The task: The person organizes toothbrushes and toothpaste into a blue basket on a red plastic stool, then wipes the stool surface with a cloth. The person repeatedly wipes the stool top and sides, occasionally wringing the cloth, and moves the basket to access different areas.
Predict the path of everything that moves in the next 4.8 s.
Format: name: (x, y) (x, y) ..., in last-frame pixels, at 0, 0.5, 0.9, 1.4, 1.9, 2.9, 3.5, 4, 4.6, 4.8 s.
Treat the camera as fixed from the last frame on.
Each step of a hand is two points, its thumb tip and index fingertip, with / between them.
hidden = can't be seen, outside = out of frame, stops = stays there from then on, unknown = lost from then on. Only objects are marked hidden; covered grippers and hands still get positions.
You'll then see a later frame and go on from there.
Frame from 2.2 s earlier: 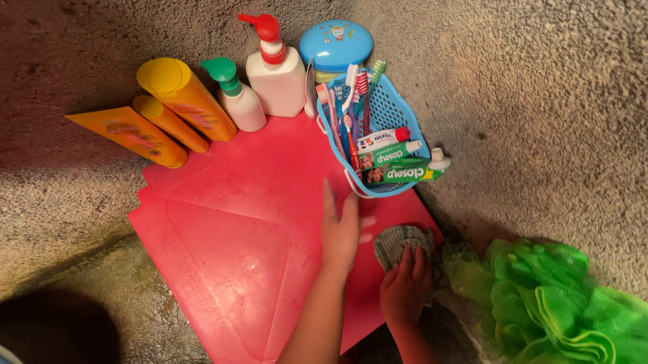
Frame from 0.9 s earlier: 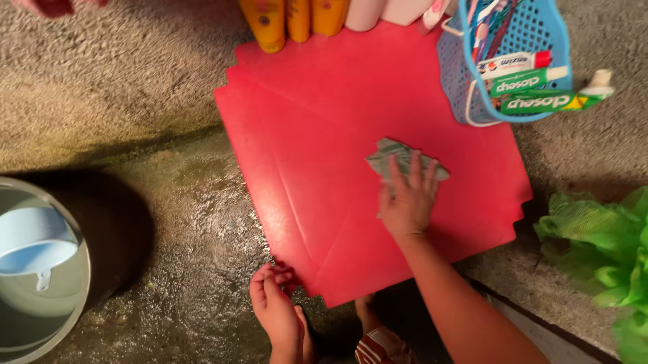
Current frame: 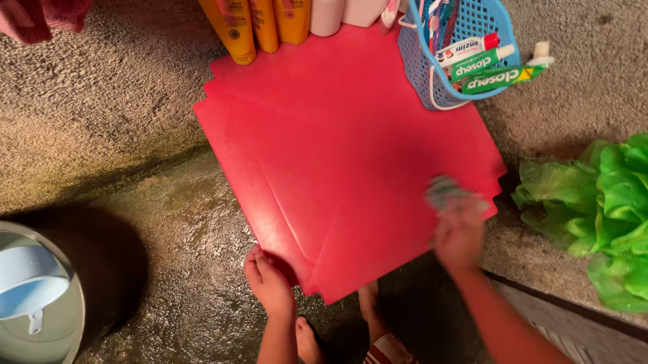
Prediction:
gray-green striped cloth: (453, 197) (398, 121) (245, 130) (296, 250) (415, 139) (193, 99) (210, 177) (263, 255) (350, 262) (410, 221)
left hand: (257, 254)/(259, 245) (257, 255)/(261, 248) (263, 253)/(265, 251) (236, 247)/(246, 237) (248, 226)/(247, 218) (244, 228)/(246, 221) (228, 238)/(218, 233) (234, 256)/(246, 243) (273, 245)/(247, 237) (318, 236)/(295, 217)
right hand: (443, 213)/(452, 191) (370, 130)/(394, 108) (242, 157)/(232, 137) (308, 283)/(293, 261) (391, 146)/(418, 129) (188, 117)/(181, 107) (217, 222)/(223, 219) (271, 294)/(267, 288) (358, 289)/(347, 272) (401, 251)/(405, 229)

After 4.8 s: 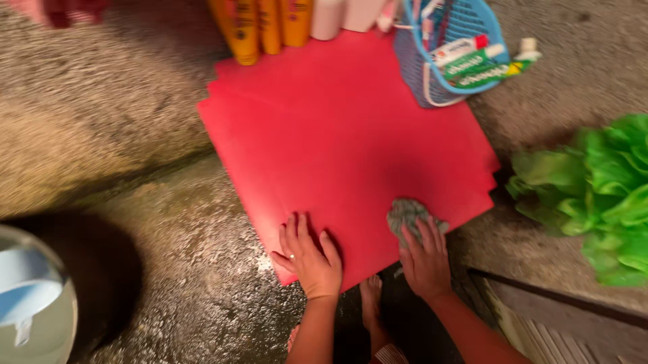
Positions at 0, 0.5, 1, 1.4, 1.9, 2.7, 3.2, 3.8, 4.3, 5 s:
gray-green striped cloth: (411, 219) (489, 159) (486, 188) (439, 241) (343, 289) (297, 289) (310, 282) (272, 212) (216, 138) (211, 118)
left hand: (324, 234)/(302, 215) (341, 228)/(323, 210) (343, 229)/(326, 211) (340, 232)/(324, 213) (304, 236)/(310, 213) (276, 297)/(282, 291) (270, 292)/(280, 280) (266, 270)/(278, 261) (219, 235)/(214, 222) (199, 114)/(181, 101)
right hand: (404, 249)/(406, 228) (474, 165)/(502, 157) (462, 194)/(491, 187) (436, 230)/(442, 237) (353, 278)/(351, 289) (310, 284)/(296, 278) (332, 277)/(337, 269) (266, 232)/(263, 197) (223, 152)/(214, 120) (237, 137)/(232, 112)

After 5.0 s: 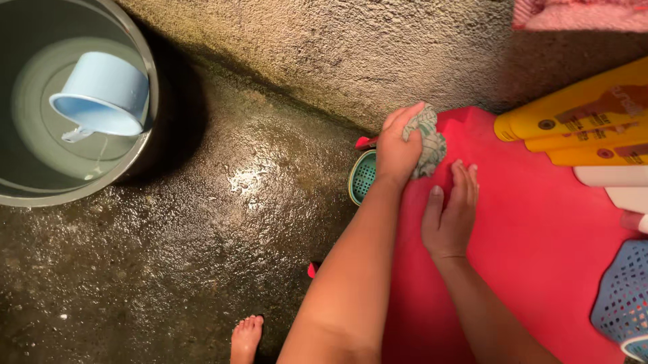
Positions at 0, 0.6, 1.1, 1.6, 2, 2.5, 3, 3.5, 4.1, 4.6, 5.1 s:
gray-green striped cloth: (425, 142) (353, 257) (430, 126) (422, 116) (466, 112) (425, 153) (367, 293) (408, 174) (407, 178) (361, 293) (375, 256)
left hand: (421, 129)/(420, 100) (361, 266)/(366, 257) (429, 131)/(407, 105) (417, 120)/(411, 118) (460, 121)/(455, 103) (417, 168)/(403, 149) (356, 309)/(352, 297) (404, 181)/(391, 148) (406, 194)/(399, 168) (363, 304)/(358, 278) (375, 261)/(371, 235)
right hand: (435, 189)/(454, 165) (428, 182)/(444, 161) (424, 185)/(442, 164) (428, 186)/(446, 166) (430, 186)/(450, 165) (431, 190)/(453, 168) (433, 186)/(451, 166) (434, 187)/(452, 167) (435, 186)/(466, 159) (392, 240)/(417, 212) (384, 307)/(405, 282)

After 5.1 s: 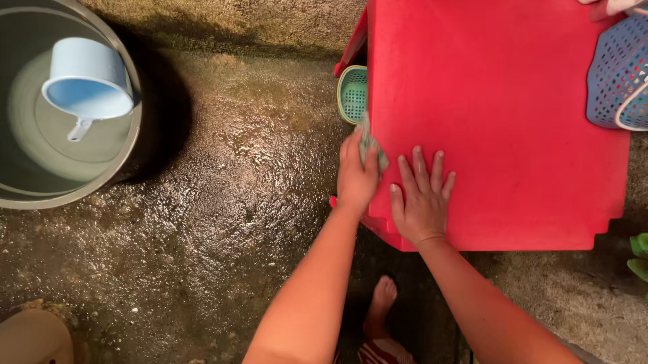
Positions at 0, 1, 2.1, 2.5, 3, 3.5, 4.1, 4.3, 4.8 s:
gray-green striped cloth: (371, 148) (361, 216) (467, 288) (564, 270) (487, 256) (392, 265) (515, 209) (461, 196) (392, 205)
left hand: (372, 151)/(360, 130) (384, 223)/(360, 221) (463, 304)/(469, 296) (415, 274)/(407, 264) (383, 260)/(383, 246) (364, 239)/(378, 236) (408, 221)/(403, 209) (409, 221)/(401, 202) (398, 226)/(390, 210)
right hand: (395, 189)/(405, 159) (400, 178)/(411, 146) (482, 283)/(468, 270) (575, 268)/(585, 257) (485, 256)/(498, 254) (401, 258)/(390, 250) (482, 213)/(531, 197) (437, 206)/(474, 185) (397, 234)/(395, 207)

